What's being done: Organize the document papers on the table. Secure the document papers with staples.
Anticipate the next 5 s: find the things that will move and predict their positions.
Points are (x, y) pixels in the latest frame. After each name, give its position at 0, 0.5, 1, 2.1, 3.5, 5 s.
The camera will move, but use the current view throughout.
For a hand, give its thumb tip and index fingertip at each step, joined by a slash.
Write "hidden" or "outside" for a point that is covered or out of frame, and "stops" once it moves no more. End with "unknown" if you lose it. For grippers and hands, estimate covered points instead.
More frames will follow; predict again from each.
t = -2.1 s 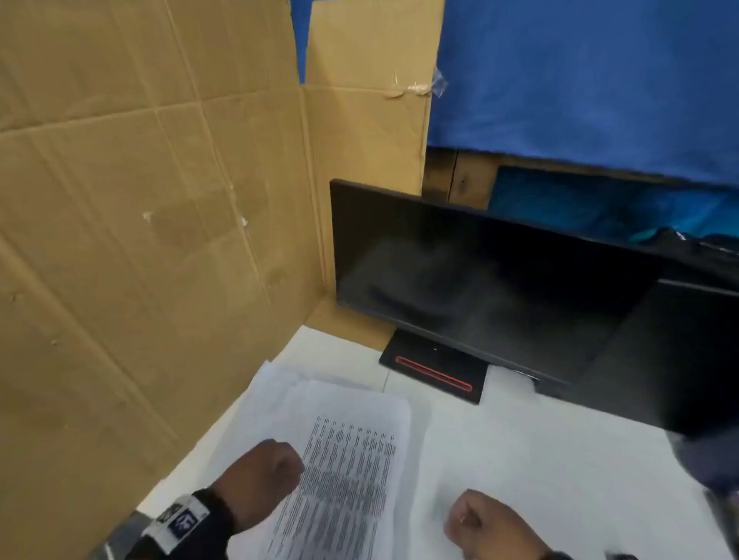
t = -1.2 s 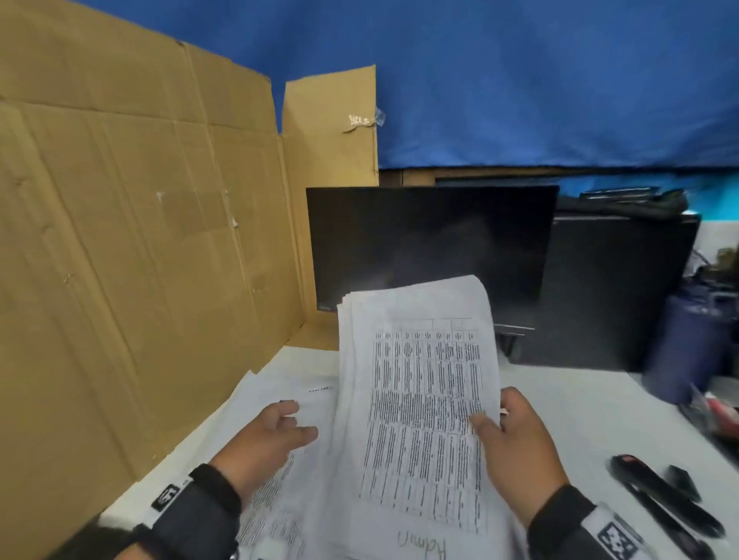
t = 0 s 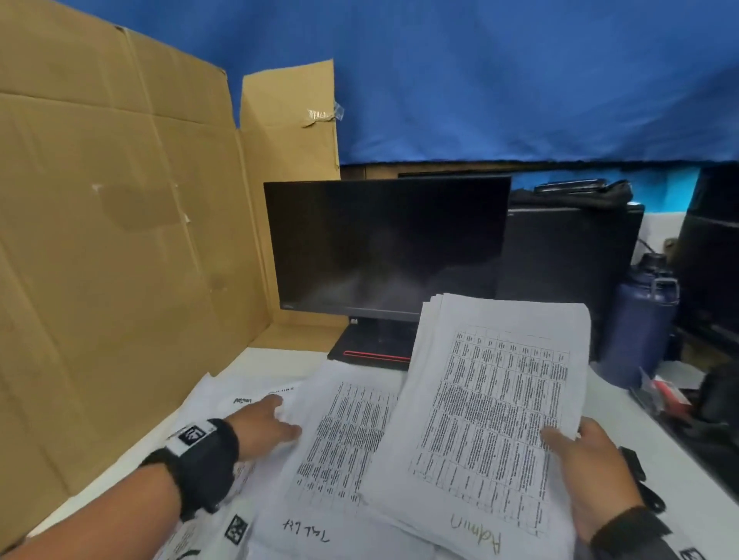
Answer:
paper stack labeled Admin: (485, 421) (491, 432) (444, 431) (429, 559) (475, 535) (475, 535)
paper stack labeled Task List: (341, 450) (343, 431) (276, 438) stops
small black staple remover: (632, 463) (632, 463) (632, 463) (673, 443) (523, 555) (422, 474)
left hand: (300, 430)/(281, 402) (292, 404)/(276, 404) (314, 388)/(287, 363) (352, 446)/(362, 435) (430, 510)/(411, 429) (426, 557)/(402, 478)
right hand: (544, 427)/(544, 420) (559, 441)/(555, 433) (513, 434)/(509, 414) (664, 442)/(679, 431) outside/(518, 559) (421, 476)/(421, 476)

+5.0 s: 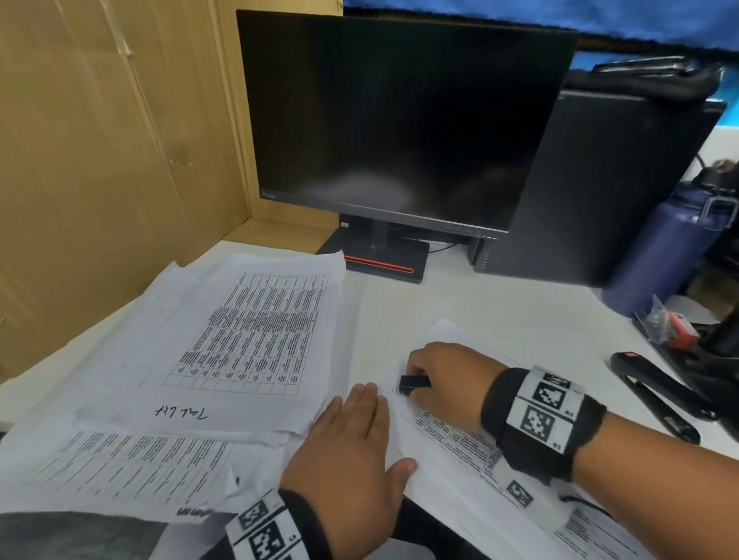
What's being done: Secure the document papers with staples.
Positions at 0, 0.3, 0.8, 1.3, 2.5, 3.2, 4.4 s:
small black staple remover: (413, 383) (408, 381) (401, 385) (386, 387) (384, 385) stops
left hand: (413, 464)/(391, 385) (404, 481)/(376, 434) (406, 467)/(375, 417) (407, 465)/(364, 416) (407, 470)/(362, 426) (409, 470)/(367, 426) (416, 460)/(382, 389)
right hand: (412, 385)/(411, 384) (411, 384)/(404, 383) (404, 390)/(398, 391) (394, 395)/(386, 389) (381, 393)/(378, 382) (386, 389)/(385, 390) (388, 391)/(384, 384)

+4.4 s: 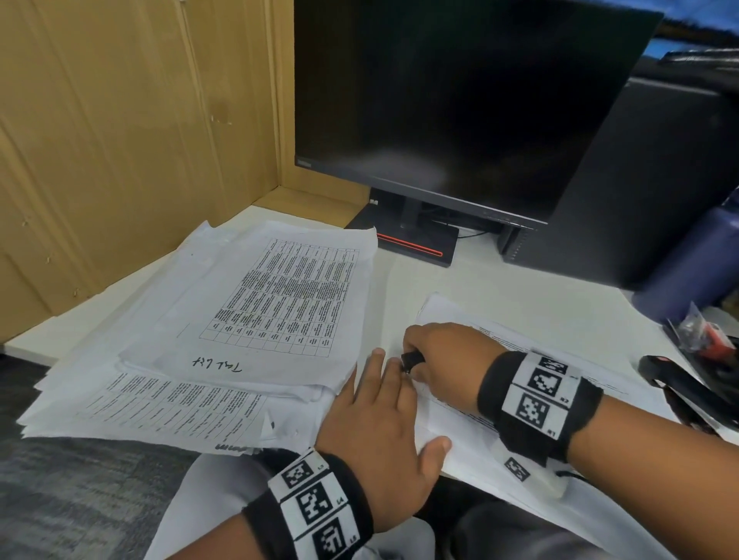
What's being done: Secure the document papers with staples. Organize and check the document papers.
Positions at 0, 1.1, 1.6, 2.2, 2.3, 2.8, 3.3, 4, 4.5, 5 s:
small black staple remover: (412, 359) (419, 356) (417, 360) (419, 355) (423, 354) (467, 349) (510, 344) stops
left hand: (443, 436)/(410, 365) (442, 436)/(406, 365) (440, 438)/(408, 369) (441, 437)/(407, 369) (441, 437)/(407, 369) (447, 434)/(413, 363) (436, 423)/(410, 355) (430, 406)/(405, 351) unknown
right hand: (416, 367)/(412, 360) (415, 364)/(413, 352) (412, 369)/(408, 356) (412, 351)/(424, 362) (418, 351)/(425, 358) (447, 352)/(435, 345) (408, 369)/(409, 362) (453, 383)/(462, 384) outside/(415, 555) (389, 547)/(375, 536)

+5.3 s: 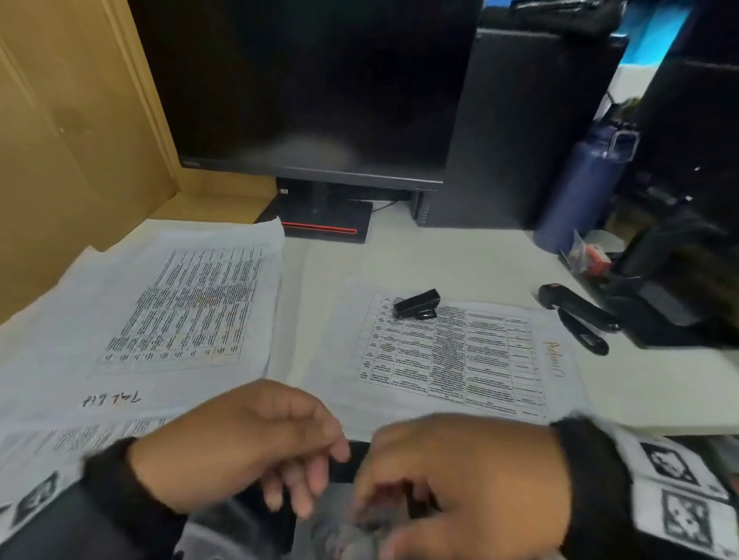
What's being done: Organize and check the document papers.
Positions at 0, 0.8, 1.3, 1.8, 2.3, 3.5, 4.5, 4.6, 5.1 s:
paper stack labeled Admin: (450, 360) (451, 361) (443, 394) (419, 223) (419, 267) (404, 277) (404, 260) (405, 258) (378, 274)
small black staple remover: (417, 305) (481, 277) (494, 282) stops
left hand: (339, 432)/(338, 459) (442, 422)/(444, 443) (450, 434)/(436, 442) (312, 264)/(326, 226) (302, 243)/(322, 225) (289, 246)/(314, 216) (317, 313)/(332, 302) (320, 313)/(334, 301) (283, 256)/(279, 288)
right hand: (381, 513)/(365, 491) (487, 288)/(497, 285) (447, 354)/(453, 325) (510, 246)/(497, 218) (511, 257)/(524, 231) (490, 256)/(580, 134) (472, 284)/(475, 270) (470, 283)/(473, 266) (523, 256)/(572, 145)

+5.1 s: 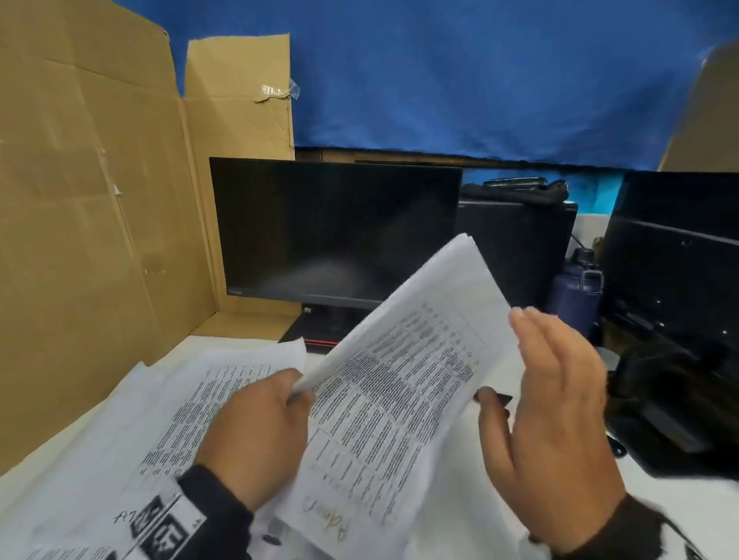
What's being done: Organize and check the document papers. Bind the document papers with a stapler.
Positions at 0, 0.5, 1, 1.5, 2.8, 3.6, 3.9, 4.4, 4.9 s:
paper stack labeled Admin: (387, 398) (410, 395) (401, 362) (408, 376) (477, 521) (473, 544) (474, 554) (470, 543) (410, 437)
black stapler with orange tab: (615, 447) (615, 447) (615, 447) (615, 447) (685, 408) (670, 442) (659, 436) (607, 400) (609, 455)
left hand: (310, 382)/(305, 411) (311, 348)/(297, 283) (328, 381)/(345, 368) (338, 400)/(349, 416) (366, 499)/(374, 515) (372, 505)/(378, 534) (377, 512)/(373, 543) (366, 508)/(368, 542) (337, 438)/(333, 379)
right hand: (499, 390)/(516, 314) (486, 367)/(478, 362) (477, 377)/(472, 373) (471, 405)/(463, 395) (655, 336)/(586, 342) (610, 377)/(539, 369) (576, 372)/(552, 390) (537, 369)/(561, 370) (581, 432)/(602, 475)

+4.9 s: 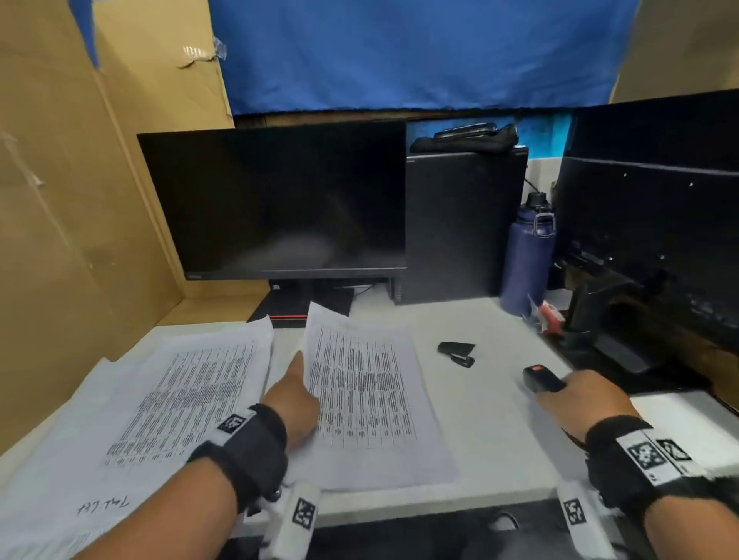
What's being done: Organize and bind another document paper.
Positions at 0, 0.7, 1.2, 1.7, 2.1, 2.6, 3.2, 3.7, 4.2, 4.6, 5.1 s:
paper stack labeled Admin: (364, 393) (322, 389) stops
paper stack labeled Task List: (185, 404) (186, 408) (199, 406) (194, 407) (182, 394) (178, 353) (259, 354) (395, 465) (412, 454) (390, 456) (390, 459)
small black staple remover: (457, 353) (441, 348) (439, 357) (326, 342) (259, 380) (268, 350) (386, 321) (473, 404) (461, 324) (332, 414) (314, 437)
black stapler with orange tab: (547, 383) hidden hidden hidden hidden hidden hidden hidden hidden (547, 399) (547, 399)
left hand: (303, 404)/(296, 350) (157, 414)/(125, 425) (152, 418)/(131, 419) (142, 383)/(127, 378) (126, 375)/(102, 391) (96, 359)/(79, 367) (73, 262)/(112, 229) (262, 380)/(253, 368) (310, 419)/(313, 425) (320, 425)/(320, 424) (325, 513)/(306, 443)
right hand: (534, 369)/(556, 405) (438, 362)/(448, 344) (438, 353)/(448, 348) (322, 325)/(322, 327) (240, 372)/(243, 367) (254, 337)/(258, 330) (335, 281)/(383, 292) (435, 382)/(462, 406) (438, 326)/(446, 324) (345, 420)/(325, 406) (324, 442)/(317, 437)

